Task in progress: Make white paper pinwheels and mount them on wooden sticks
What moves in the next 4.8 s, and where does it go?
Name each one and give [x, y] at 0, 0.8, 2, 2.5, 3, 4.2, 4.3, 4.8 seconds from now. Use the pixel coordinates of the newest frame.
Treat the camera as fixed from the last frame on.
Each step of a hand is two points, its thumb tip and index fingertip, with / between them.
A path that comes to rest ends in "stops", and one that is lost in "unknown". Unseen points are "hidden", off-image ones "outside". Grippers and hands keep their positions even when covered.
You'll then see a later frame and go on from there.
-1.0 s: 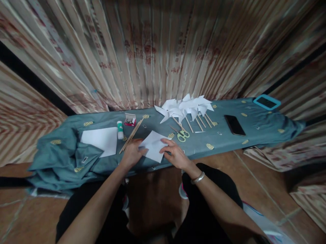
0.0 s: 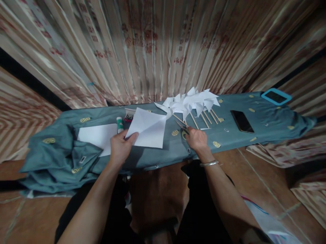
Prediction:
creased white paper square: [148, 129] [142, 120] [144, 122] [144, 122] [144, 122] [149, 125] stops
green-handled scissors: [185, 130] [166, 149] [162, 149] stops
left hand: [137, 134]/[136, 133] [130, 125]/[129, 123] [134, 128]/[133, 128] [133, 129]/[132, 128] [133, 129]/[133, 127] [137, 131]/[137, 129] stops
right hand: [188, 135]/[188, 132] [170, 158]/[161, 152] [166, 159]/[160, 154] stops

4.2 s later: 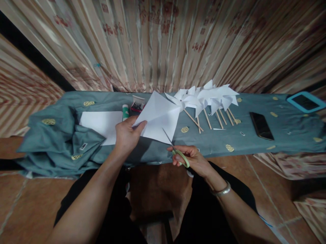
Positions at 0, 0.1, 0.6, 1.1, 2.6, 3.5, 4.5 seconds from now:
creased white paper square: [158, 117] [159, 118] [159, 118] [160, 119] [161, 121] [162, 122] [151, 120]
green-handled scissors: [174, 148] [174, 148] [174, 148] [174, 148] [175, 148] [175, 148] [200, 148]
left hand: [145, 123]/[145, 119] [145, 123]/[145, 120] [146, 124]/[146, 121] [147, 125]/[147, 124] [149, 126]/[148, 129] [150, 128]/[150, 127] [141, 126]/[141, 125]
right hand: [173, 156]/[167, 151] [174, 156]/[167, 151] [173, 156]/[167, 151] [173, 155]/[168, 152] [173, 155]/[172, 154] [172, 155]/[173, 155] [198, 154]/[189, 146]

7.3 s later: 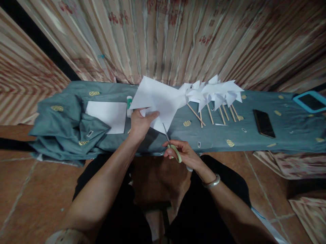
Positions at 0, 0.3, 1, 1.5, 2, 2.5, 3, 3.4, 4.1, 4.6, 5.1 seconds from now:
creased white paper square: [157, 103] [157, 103] [156, 103] [158, 104] [157, 105] [159, 105] [159, 106] [160, 107] [161, 109] [163, 110] [163, 112]
left hand: [160, 113]/[154, 109] [160, 112]/[154, 109] [158, 112]/[152, 108] [161, 114]/[155, 110] [160, 113]/[154, 110] [161, 115]/[155, 111] [161, 116]/[155, 109] [163, 117]/[155, 107] [163, 120]/[158, 113] [164, 121]/[159, 115] [165, 122]/[161, 116]

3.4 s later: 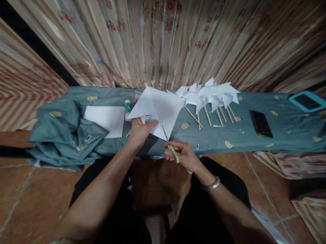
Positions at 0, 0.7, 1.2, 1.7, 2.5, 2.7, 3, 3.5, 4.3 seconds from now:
creased white paper square: [157, 110] [158, 113] [160, 114] [160, 115] stops
left hand: [160, 121]/[153, 111] [160, 123]/[155, 116] [161, 124]/[157, 118] [162, 125]/[158, 120] [162, 126]/[159, 121] [162, 126]/[159, 121] [163, 127]/[159, 120] [163, 127]/[159, 122] [163, 128]/[159, 122]

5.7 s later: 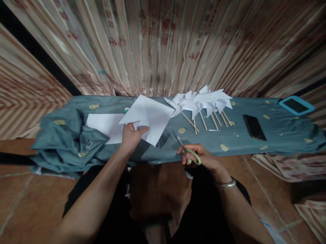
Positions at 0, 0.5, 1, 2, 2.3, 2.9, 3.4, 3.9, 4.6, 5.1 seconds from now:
creased white paper square: [148, 119] [168, 148] [178, 125] [152, 112] [145, 109] [147, 110] [146, 110] [145, 109] [148, 112] [150, 112]
green-handled scissors: [184, 148] [190, 137] [204, 130] [177, 128] [164, 144] [160, 143] stops
left hand: [150, 128]/[147, 123] [160, 152]/[160, 153] [160, 135]/[152, 120] [145, 116]/[142, 110] [138, 113]/[136, 108] [139, 114]/[137, 109] [139, 113]/[137, 109] [138, 113]/[136, 109] [141, 116]/[139, 111] [143, 117]/[141, 113]
right hand: [183, 153]/[178, 153] [182, 145]/[183, 139] [192, 130]/[194, 129] [171, 127]/[169, 130] [160, 149]/[158, 148] [156, 148]/[154, 150] [155, 149]/[154, 149] [154, 150]/[154, 149] [153, 151]/[155, 148] [153, 149]/[155, 146]

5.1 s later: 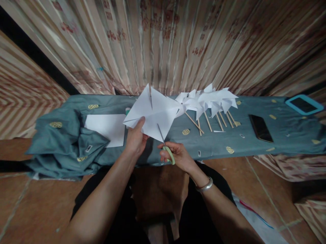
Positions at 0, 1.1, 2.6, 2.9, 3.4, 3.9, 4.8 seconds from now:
creased white paper square: [153, 113] [155, 117] [156, 118] [154, 122] [150, 125] [165, 142] [156, 125]
green-handled scissors: [165, 145] [165, 145] [166, 144] [165, 146] [199, 141] [190, 141] [180, 146]
left hand: [145, 118]/[144, 114] [147, 121]/[146, 117] [149, 121]/[147, 117] [147, 122]/[147, 118] [143, 123]/[141, 119] [153, 128]/[156, 129] [160, 131]/[154, 126]
right hand: [158, 155]/[159, 150] [157, 155]/[161, 151] [156, 152]/[161, 152] [158, 156]/[160, 153] [187, 150]/[186, 141] [179, 147]/[182, 141] [173, 149]/[171, 147]

